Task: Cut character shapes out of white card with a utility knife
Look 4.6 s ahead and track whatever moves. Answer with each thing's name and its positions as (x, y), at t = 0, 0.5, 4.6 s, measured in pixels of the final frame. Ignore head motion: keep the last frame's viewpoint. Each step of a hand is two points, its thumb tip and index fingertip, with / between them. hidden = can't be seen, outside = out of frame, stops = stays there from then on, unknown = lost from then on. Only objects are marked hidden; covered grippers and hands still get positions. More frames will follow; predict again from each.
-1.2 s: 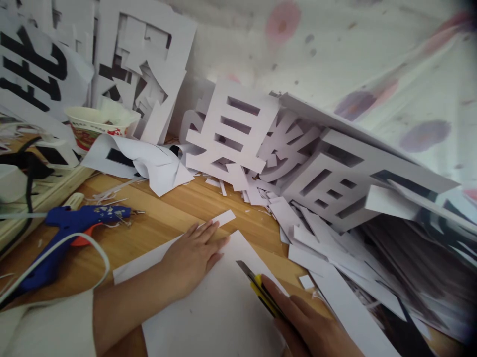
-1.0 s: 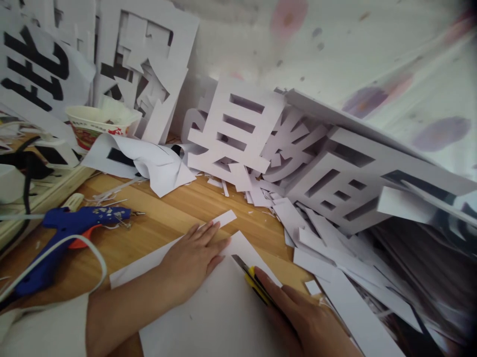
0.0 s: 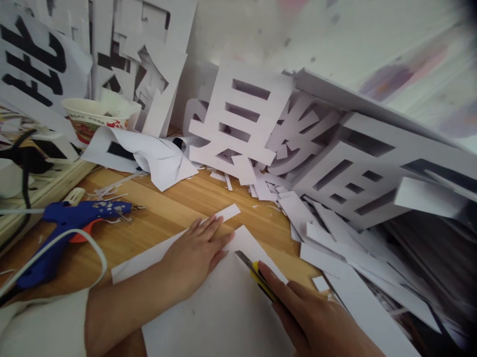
yellow and black utility knife: (259, 275) (258, 273) (272, 289)
right hand: (287, 306)/(257, 267) (295, 335)/(255, 262) (299, 316)/(272, 276)

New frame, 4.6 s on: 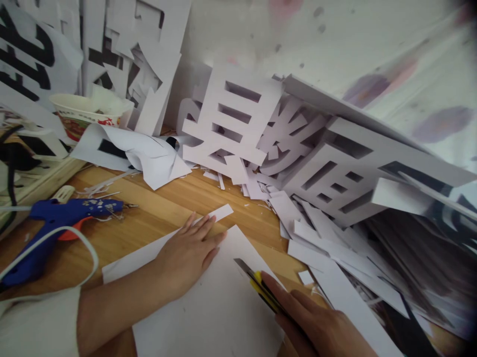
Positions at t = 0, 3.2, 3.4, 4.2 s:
yellow and black utility knife: (259, 283) hidden (276, 285) (255, 267)

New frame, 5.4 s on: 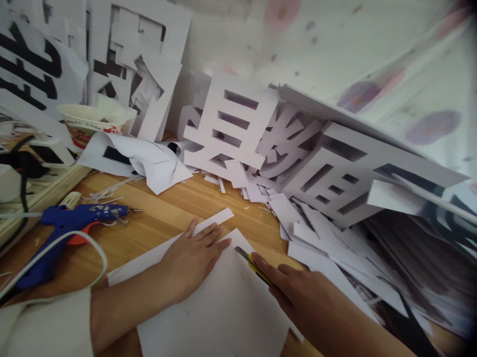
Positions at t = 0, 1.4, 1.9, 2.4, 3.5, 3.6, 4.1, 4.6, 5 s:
yellow and black utility knife: (255, 265) hidden hidden (295, 272) (217, 291) (213, 290) (211, 290) stops
large white card sheet: (215, 300) (217, 305) (217, 304) (219, 294) (225, 274) stops
left hand: (220, 254)/(231, 241) (220, 254)/(231, 242) (221, 252)/(231, 239) (216, 235)/(229, 228) (211, 225)/(212, 211) (212, 227)/(212, 212) unknown

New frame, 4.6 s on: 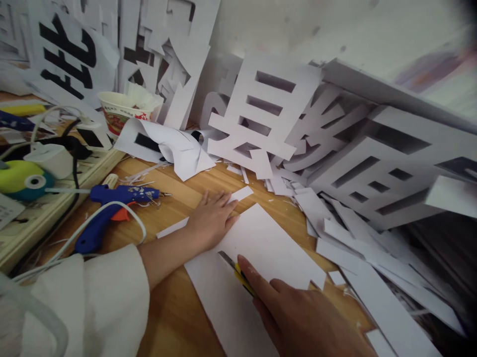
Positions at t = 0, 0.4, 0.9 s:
right hand: (274, 302)/(239, 261) (268, 322)/(262, 291) (270, 325)/(265, 293)

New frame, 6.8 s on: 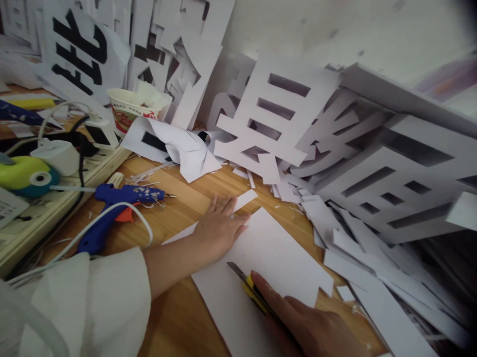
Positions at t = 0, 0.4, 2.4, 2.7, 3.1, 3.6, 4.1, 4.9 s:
yellow and black utility knife: hidden (246, 282) hidden hidden (241, 298) (240, 298) stops
large white card sheet: (258, 267) (258, 267) (256, 280) (255, 280) (256, 276) stops

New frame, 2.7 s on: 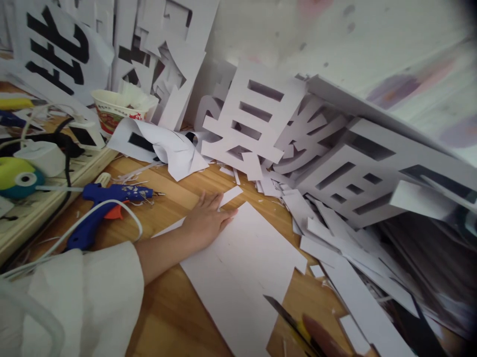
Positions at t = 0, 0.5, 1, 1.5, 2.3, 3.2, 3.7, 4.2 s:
yellow and black utility knife: hidden (226, 281) (225, 281) (225, 282) (225, 284) (223, 277) (227, 283) (233, 290)

